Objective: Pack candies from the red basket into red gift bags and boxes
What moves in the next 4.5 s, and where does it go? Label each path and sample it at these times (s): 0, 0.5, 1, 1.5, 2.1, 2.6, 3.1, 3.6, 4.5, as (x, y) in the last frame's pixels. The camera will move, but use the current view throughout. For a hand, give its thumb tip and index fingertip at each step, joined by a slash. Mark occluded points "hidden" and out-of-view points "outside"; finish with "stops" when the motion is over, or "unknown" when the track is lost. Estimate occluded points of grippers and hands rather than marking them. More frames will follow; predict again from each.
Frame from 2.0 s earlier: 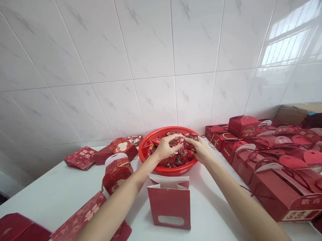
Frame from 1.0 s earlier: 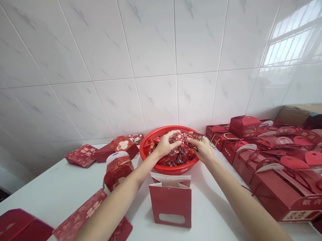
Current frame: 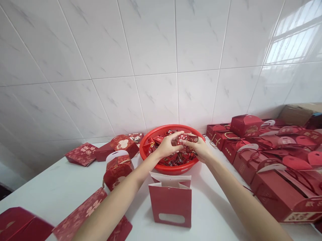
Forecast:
handful of red wrapped candies: (188, 139) (191, 137) (193, 136) (193, 136) (193, 137) (193, 137) (193, 137) (193, 137) (195, 133)
gold wrapped candy: hidden hidden hidden hidden (169, 132) (169, 131) (172, 132) (176, 138) hidden
left hand: (184, 147)/(185, 132) (182, 144)/(182, 130) (179, 163)/(177, 157) (178, 164)/(174, 159) (178, 135)/(175, 136) (176, 133)/(174, 134) (177, 135)/(178, 132) (172, 141)/(179, 135) (161, 129)/(163, 125)
right hand: (182, 140)/(181, 136) (185, 137)/(187, 132) (188, 135)/(192, 132) (187, 135)/(190, 132) (188, 135)/(192, 133) (188, 135)/(192, 133) (187, 136)/(190, 133) (186, 136)/(189, 134) (188, 133)/(188, 127)

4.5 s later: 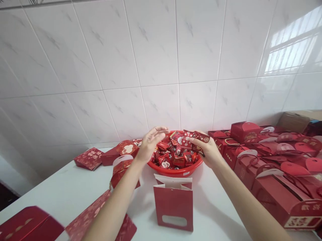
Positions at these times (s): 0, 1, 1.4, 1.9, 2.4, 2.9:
red gift bag with window: (174, 205) (181, 197) (181, 195) (181, 196) (182, 186) (178, 167)
handful of red wrapped candies: (195, 139) (190, 160) (189, 158) (181, 178) (179, 204) (181, 184)
left hand: (165, 135)/(167, 131) (173, 190)/(181, 171) (174, 188)/(181, 170) (174, 188)/(182, 168) (176, 170)/(181, 167) (162, 150)/(162, 138)
right hand: (189, 138)/(189, 133) (184, 167)/(175, 160) (178, 164)/(173, 155) (176, 160)/(168, 157) (181, 155)/(178, 148) (182, 154)/(177, 140)

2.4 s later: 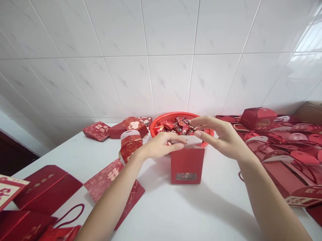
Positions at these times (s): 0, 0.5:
red gift bag with window: (187, 162) (186, 145)
handful of red wrapped candies: (186, 176) (189, 160)
left hand: (185, 146)/(189, 144) (172, 127)/(172, 114)
right hand: (194, 132)/(189, 125) (194, 131)/(189, 118)

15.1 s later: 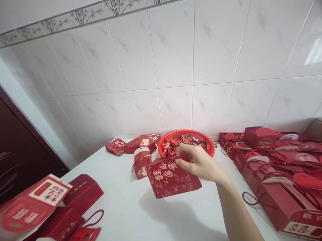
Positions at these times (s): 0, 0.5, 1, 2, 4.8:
red floral gift bag with gold characters: (173, 177) (175, 185) (169, 192) (168, 182) (172, 184)
right hand: (180, 161)/(183, 161) (176, 166)/(183, 167) (181, 171)/(186, 172) (173, 169)/(184, 173) (190, 166)/(189, 159)

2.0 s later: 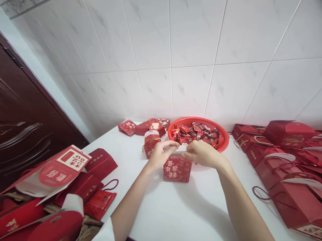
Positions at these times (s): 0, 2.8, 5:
red floral gift bag with gold characters: (178, 166) (181, 168) (185, 172)
left hand: (178, 146)/(180, 147) (119, 121)/(116, 121) (179, 157)/(189, 151)
right hand: (183, 154)/(195, 159) (203, 153)/(201, 147) (194, 162)/(189, 155)

